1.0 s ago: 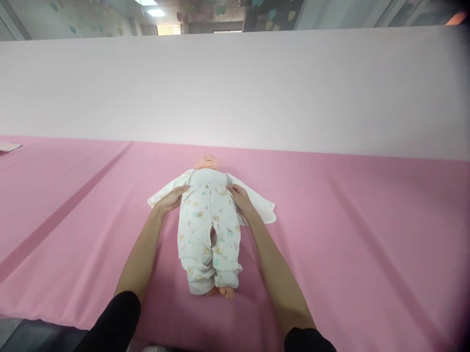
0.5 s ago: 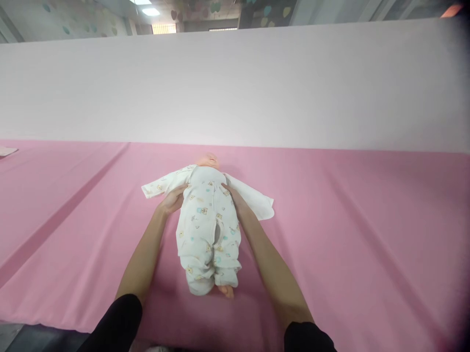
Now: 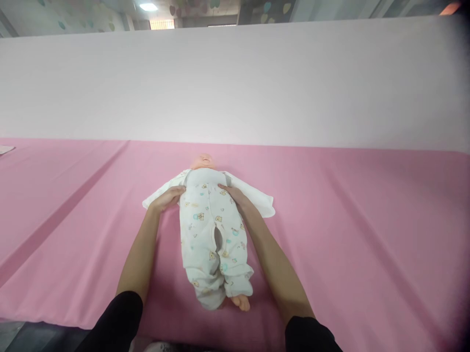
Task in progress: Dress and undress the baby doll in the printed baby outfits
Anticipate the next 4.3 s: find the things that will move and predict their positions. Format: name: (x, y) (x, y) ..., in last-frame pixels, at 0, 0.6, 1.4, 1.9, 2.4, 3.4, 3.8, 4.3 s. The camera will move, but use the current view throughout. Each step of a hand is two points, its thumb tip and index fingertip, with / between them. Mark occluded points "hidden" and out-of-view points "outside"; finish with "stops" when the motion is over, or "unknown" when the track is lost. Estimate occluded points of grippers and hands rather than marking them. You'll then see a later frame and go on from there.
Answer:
printed baby pants: (212, 240) (198, 232) (198, 232) (206, 229) stops
left hand: (187, 189)/(187, 193) (189, 178)/(191, 182) (188, 180)/(190, 183) (186, 176)/(188, 180) (190, 176)/(193, 178) unknown
right hand: (216, 186)/(217, 189) (218, 184)/(220, 192) (225, 196)/(231, 196) (227, 181)/(227, 181) (226, 181)/(227, 181) (237, 180)/(238, 182) (241, 184)/(239, 178) (247, 183)/(243, 174)

